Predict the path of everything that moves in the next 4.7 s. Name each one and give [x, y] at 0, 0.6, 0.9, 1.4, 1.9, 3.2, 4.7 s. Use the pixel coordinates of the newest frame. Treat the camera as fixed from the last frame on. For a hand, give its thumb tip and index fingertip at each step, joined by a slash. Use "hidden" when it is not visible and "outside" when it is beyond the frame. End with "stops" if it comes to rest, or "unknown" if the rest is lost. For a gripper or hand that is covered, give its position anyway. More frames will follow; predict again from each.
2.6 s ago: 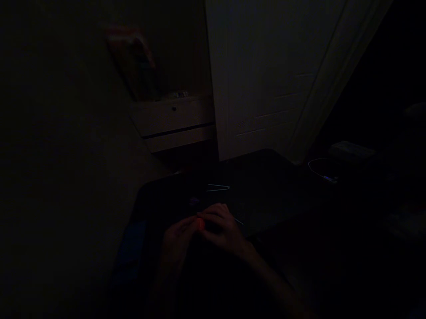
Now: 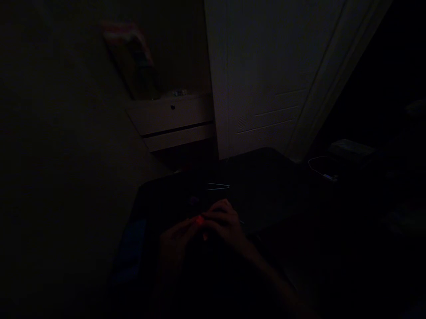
small black and red-orange device: [200, 221] [200, 222] [199, 223] [198, 219] [200, 219] [198, 224] [194, 229]
thin metal pry tool: [239, 221] [239, 221] [239, 221] [239, 221] [239, 221] [239, 221] [217, 220]
right hand: [203, 223]/[201, 216] [202, 225]/[200, 223] [201, 225]/[199, 223] [201, 226]/[199, 214] [204, 223]/[201, 214] [206, 218]/[203, 214] [222, 222]/[216, 219]

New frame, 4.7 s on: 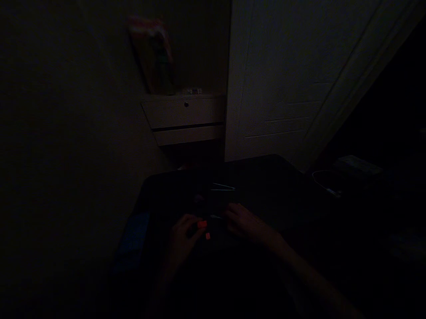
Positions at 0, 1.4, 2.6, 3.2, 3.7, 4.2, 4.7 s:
tiny orange plastic piece: [208, 236] [208, 236] [208, 236] [208, 236] [208, 236] [207, 239] [214, 227]
thin metal pry tool: [224, 219] [219, 224] [218, 224] [216, 220] [215, 221] [217, 227] [226, 207]
right hand: [227, 222]/[221, 219] [226, 229]/[206, 223] [224, 230]/[207, 227] [226, 230]/[212, 222] [227, 228]/[210, 220] [210, 240]/[211, 232] [224, 212]/[225, 214]

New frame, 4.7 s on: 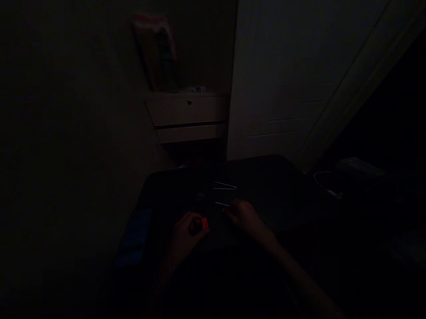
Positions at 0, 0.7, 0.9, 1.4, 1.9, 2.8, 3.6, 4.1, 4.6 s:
tiny orange plastic piece: [216, 225] [224, 212] [224, 213] [222, 212] [223, 214] [231, 200] stops
thin metal pry tool: [228, 206] [228, 205] [227, 208] [227, 208] [227, 209] [219, 221] stops
right hand: [225, 210]/[226, 212] [224, 213]/[225, 209] [224, 213]/[224, 213] [222, 214]/[223, 200] [225, 216]/[225, 215] [221, 223]/[212, 223] [229, 225]/[211, 223] [229, 229]/[212, 226] [230, 228]/[212, 222]

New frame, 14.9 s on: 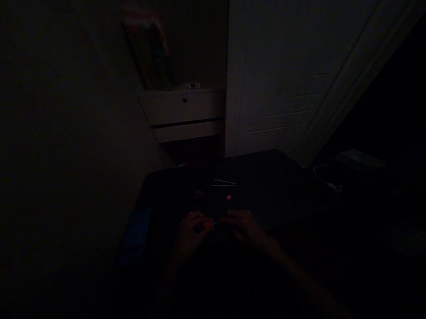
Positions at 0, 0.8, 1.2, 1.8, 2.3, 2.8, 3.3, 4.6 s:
right hand: [230, 225]/[216, 222] [228, 224]/[216, 224] [230, 225]/[217, 223] [230, 224]/[216, 222] [226, 216]/[215, 214] [224, 215]/[219, 215] [224, 215]/[220, 216] [228, 234]/[213, 224]

